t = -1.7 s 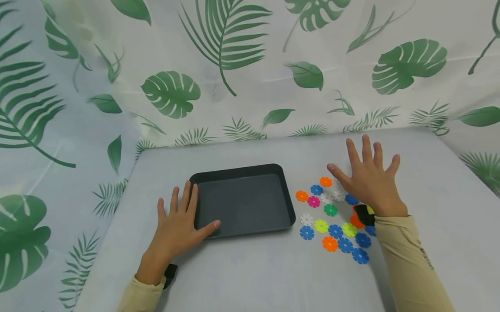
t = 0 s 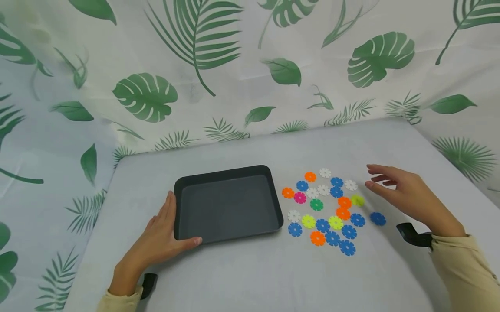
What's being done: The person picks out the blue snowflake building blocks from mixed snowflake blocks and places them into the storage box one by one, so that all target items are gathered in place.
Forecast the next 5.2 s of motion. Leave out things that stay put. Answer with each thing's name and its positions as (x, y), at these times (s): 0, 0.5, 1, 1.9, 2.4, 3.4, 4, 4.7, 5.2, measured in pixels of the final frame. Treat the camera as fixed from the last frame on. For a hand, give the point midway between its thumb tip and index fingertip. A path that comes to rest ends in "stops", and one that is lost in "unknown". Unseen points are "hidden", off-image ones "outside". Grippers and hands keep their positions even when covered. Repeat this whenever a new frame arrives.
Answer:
blue snowflake block: (378, 218) (378, 218) (378, 218) (380, 219) (370, 210) (336, 194) (307, 181) (271, 173) (250, 173)
right hand: (373, 177) (389, 197) (390, 215) (390, 215) (381, 204) (345, 190) (318, 176) (283, 168) (262, 168)

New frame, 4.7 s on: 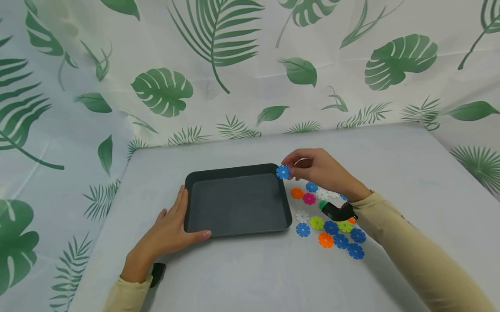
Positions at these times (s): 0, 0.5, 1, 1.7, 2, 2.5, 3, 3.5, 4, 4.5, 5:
blue snowflake block: (283, 172) (261, 171) (249, 177) (246, 187) stops
right hand: (295, 168) (273, 167) (261, 174) (258, 183) (258, 180) (265, 172) (285, 169) (304, 172) (328, 180) (349, 190) (366, 199)

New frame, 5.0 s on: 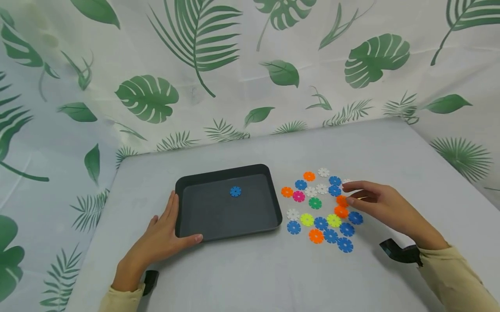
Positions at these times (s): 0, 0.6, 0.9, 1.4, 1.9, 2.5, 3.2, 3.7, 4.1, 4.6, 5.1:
blue snowflake block: (355, 218) (355, 218) (355, 218) (356, 217) (358, 216) (354, 213) (328, 203) (309, 201) (297, 194) (276, 188) (256, 187)
right hand: (351, 194) (361, 208) (360, 214) (362, 216) (366, 213) (362, 208) (337, 199) (319, 196) (309, 188) (288, 183) (267, 181)

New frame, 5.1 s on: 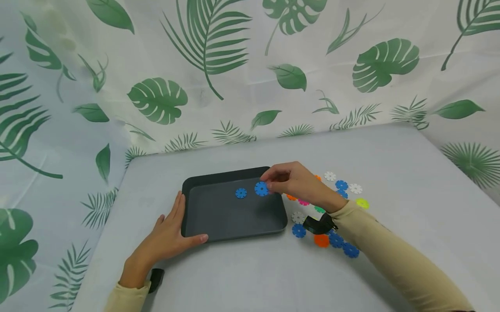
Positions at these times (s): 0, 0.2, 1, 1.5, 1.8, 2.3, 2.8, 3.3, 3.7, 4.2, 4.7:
blue snowflake block: (262, 189) (255, 188) (242, 198) (243, 204) stops
right hand: (273, 183) (265, 183) (254, 194) (257, 195) (264, 188) (287, 185) (310, 192) (311, 214) (306, 227) (305, 234) (307, 231)

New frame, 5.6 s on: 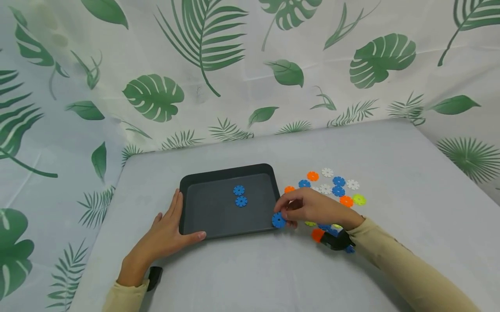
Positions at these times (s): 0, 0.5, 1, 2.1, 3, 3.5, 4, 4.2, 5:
blue snowflake block: (279, 221) (265, 209) (252, 205) (245, 211) stops
right hand: (288, 215) (275, 205) (261, 200) (255, 207) (262, 191) (281, 183) (303, 173) (312, 166) (335, 165)

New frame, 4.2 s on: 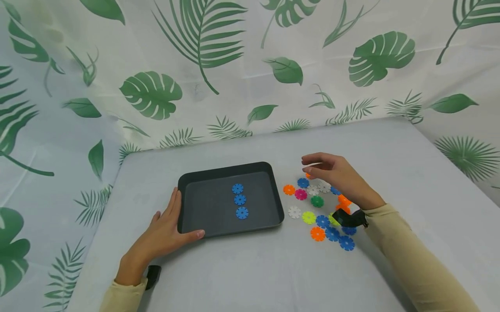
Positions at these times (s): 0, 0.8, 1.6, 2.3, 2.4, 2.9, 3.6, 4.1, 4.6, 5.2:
blue snowflake block: (337, 179) (337, 179) (337, 179) (336, 178) (336, 178) (337, 177) (322, 180) (311, 180) (291, 179) (266, 172)
right hand: (311, 165) (334, 164) (344, 175) (345, 178) (344, 178) (345, 174) (329, 176) (319, 177) (300, 174) (276, 168)

